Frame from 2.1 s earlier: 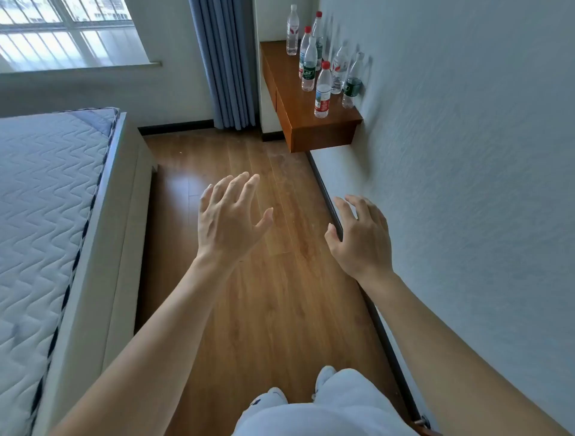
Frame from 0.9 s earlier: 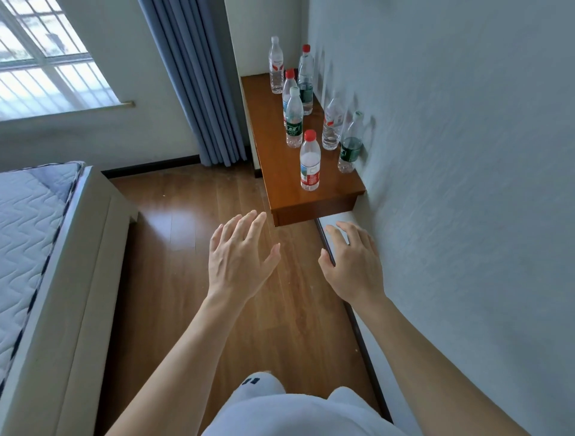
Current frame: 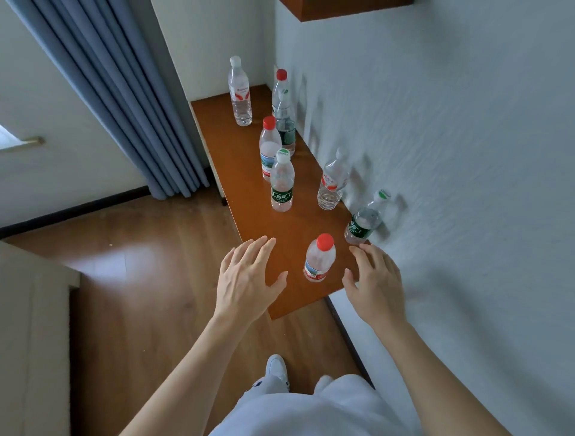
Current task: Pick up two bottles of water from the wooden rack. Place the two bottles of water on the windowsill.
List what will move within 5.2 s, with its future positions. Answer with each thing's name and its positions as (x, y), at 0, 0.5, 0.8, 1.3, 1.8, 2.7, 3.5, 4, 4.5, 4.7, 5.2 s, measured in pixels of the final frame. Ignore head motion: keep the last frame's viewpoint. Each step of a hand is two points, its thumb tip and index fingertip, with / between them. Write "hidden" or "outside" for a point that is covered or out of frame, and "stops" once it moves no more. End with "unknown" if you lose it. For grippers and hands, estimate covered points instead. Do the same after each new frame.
red-capped water bottle: (319, 259) (319, 259) (320, 257) (307, 229) (308, 206) (202, 272) (13, 337) outside outside outside outside
green-label water bottle: (365, 220) (365, 220) (365, 220) (368, 219) (364, 216) (273, 225) (99, 273) outside outside outside outside
left hand: (286, 271)/(271, 241) (326, 281)/(300, 243) (340, 269)/(317, 237) (326, 239)/(309, 216) (332, 212)/(311, 186) (234, 261)/(200, 249) (39, 312)/outside outside outside outside outside
right hand: (348, 273)/(355, 252) (363, 247)/(384, 232) (350, 225)/(384, 221) (350, 213)/(376, 215) (343, 218)/(369, 204) (253, 243)/(262, 206) (67, 304)/(78, 266) outside outside outside outside

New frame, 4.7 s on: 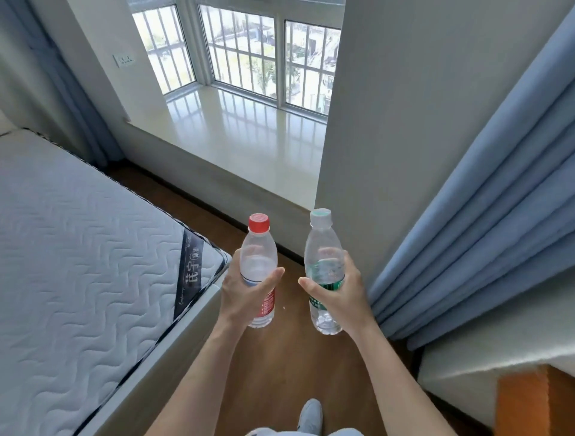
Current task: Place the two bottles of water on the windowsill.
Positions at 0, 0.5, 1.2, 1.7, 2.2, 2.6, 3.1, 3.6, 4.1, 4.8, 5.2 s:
red-capped water bottle: (259, 270) (259, 189) (216, 115) (174, 99) (141, 81) (103, 80) (56, 65) (72, 57) (114, 38) (146, 49) (160, 76)
green-label water bottle: (324, 271) (315, 188) (256, 105) (210, 89) (169, 70) (133, 73) (91, 58) (100, 50) (138, 35) (163, 43) (169, 66)
left hand: (285, 270)/(262, 253) (276, 190)/(258, 180) (229, 120)/(214, 109) (185, 96)/(170, 97) (151, 81)/(137, 80) (113, 81)/(99, 77) (66, 63)/(56, 67) (84, 61)/(73, 54) (120, 39)/(118, 42) (151, 53)/(154, 53) (163, 82)/(164, 79)
right hand: (301, 281)/(322, 256) (297, 202)/(310, 185) (246, 118)/(255, 113) (203, 104)/(208, 96) (166, 85)/(168, 83) (131, 89)/(135, 85) (91, 73)/(97, 72) (98, 64)/(108, 62) (138, 52)/(146, 48) (164, 63)/(176, 58) (169, 84)/(178, 83)

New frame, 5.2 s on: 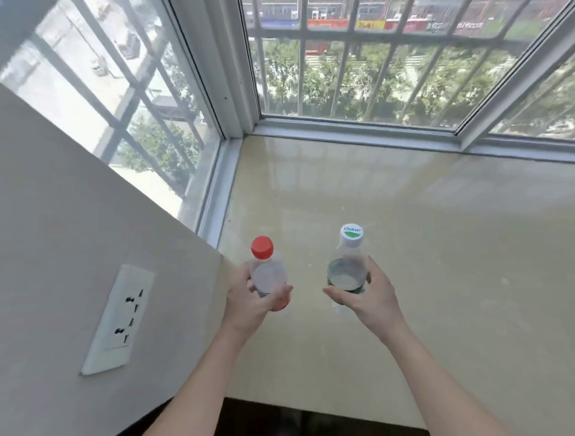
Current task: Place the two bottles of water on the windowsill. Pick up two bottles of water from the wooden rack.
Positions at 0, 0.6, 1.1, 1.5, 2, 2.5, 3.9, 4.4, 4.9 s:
red-capped water bottle: (269, 275) (274, 251) (272, 251) (273, 256) (273, 256) (273, 256) hidden hidden hidden
green-label water bottle: (348, 268) (314, 253) (319, 255) (319, 258) (319, 258) (319, 258) hidden hidden hidden
left hand: (292, 291)/(273, 267) (290, 262)/(273, 241) (287, 268)/(274, 250) (271, 284)/(252, 256) (248, 304)/(220, 267) (289, 243)/(257, 166) unknown
right hand: (325, 294)/(342, 268) (301, 266)/(318, 243) (302, 270)/(317, 258) (316, 291)/(339, 258) (369, 297)/(378, 259) (422, 218)/(434, 156) unknown

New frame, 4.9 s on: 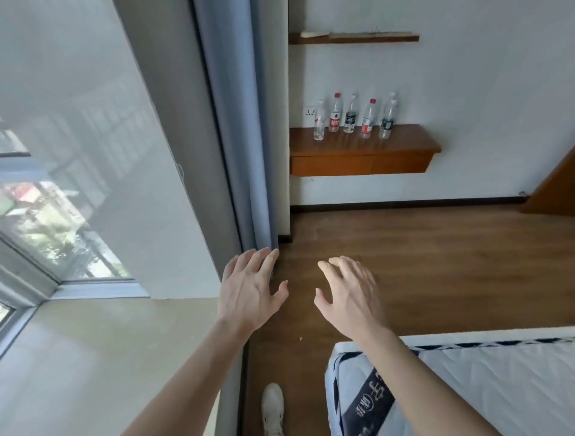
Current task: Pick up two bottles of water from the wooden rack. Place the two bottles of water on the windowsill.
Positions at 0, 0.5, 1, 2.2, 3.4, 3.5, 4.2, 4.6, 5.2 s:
white-capped bottle with red and white label: (320, 121) (320, 121) (320, 121) (320, 121) (321, 122) (325, 118) (327, 95) (312, 92) (334, 124)
red-capped water bottle: (368, 120) (368, 120) (368, 120) (368, 120) (367, 115) (367, 114) (349, 93) (325, 92) (325, 118)
left hand: (284, 282)/(273, 255) (286, 185)/(281, 171) (314, 157)/(311, 146) (332, 118)/(327, 112) (329, 119)/(317, 118) (334, 115)/(321, 114) (335, 91)/(325, 88) (322, 81)/(309, 89) (332, 114)/(328, 118)
right hand: (323, 294)/(326, 271) (311, 199)/(318, 185) (334, 171)/(341, 162) (359, 117)/(364, 112) unknown

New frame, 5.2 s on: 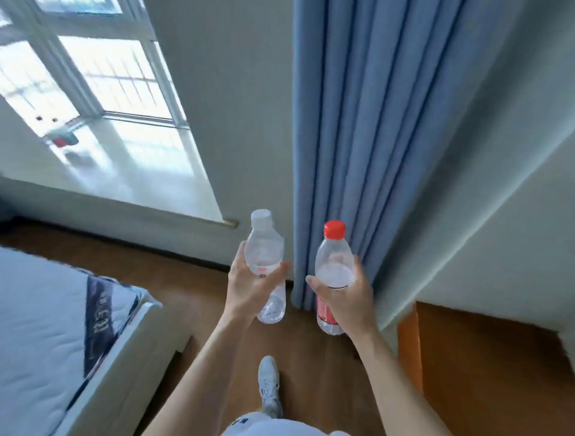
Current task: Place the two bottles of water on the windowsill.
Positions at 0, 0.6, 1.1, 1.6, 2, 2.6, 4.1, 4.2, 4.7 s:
white-capped bottle with red and white label: (266, 266) (79, 263) (33, 195) (16, 170) (6, 134) outside outside outside (6, 89)
red-capped water bottle: (333, 278) (166, 239) (99, 182) (69, 157) (55, 130) outside outside outside (23, 88)
left hand: (289, 264)/(271, 248) (117, 249)/(85, 252) (73, 195)/(42, 191) (47, 170)/(14, 170) (29, 135)/outside outside outside outside (15, 91)/(18, 92)
right hand: (307, 281)/(330, 263) (152, 255)/(172, 229) (94, 198)/(111, 179) (62, 172)/(74, 158) (47, 142)/(55, 131) outside outside outside (22, 96)/(34, 91)

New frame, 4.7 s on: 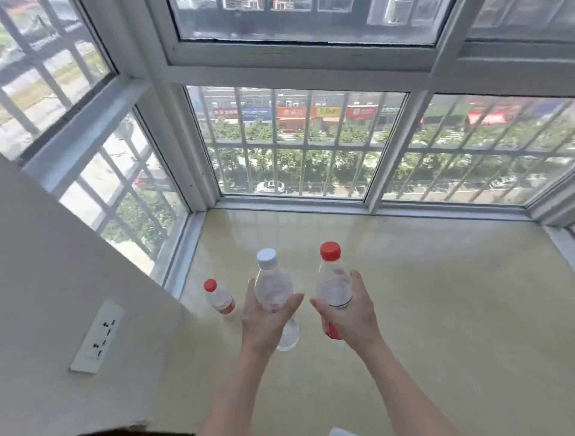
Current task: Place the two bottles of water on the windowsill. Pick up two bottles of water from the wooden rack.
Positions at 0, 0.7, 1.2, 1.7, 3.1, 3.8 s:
white-capped bottle with red and white label: (276, 298) (302, 295) (301, 290) (304, 295) (319, 303) (319, 303)
red-capped water bottle: (333, 290) (346, 307) (335, 288) (339, 294) (351, 303) (351, 303)
left hand: (302, 298)/(278, 284) (321, 305)/(300, 293) (317, 298)/(299, 285) (314, 310)/(301, 297) (316, 313)/(302, 284) (361, 253)/(348, 219)
right hand: (312, 302)/(332, 280) (329, 316)/(343, 305) (319, 295)/(335, 284) (322, 305)/(334, 296) (378, 291)/(380, 266) (414, 255)/(417, 225)

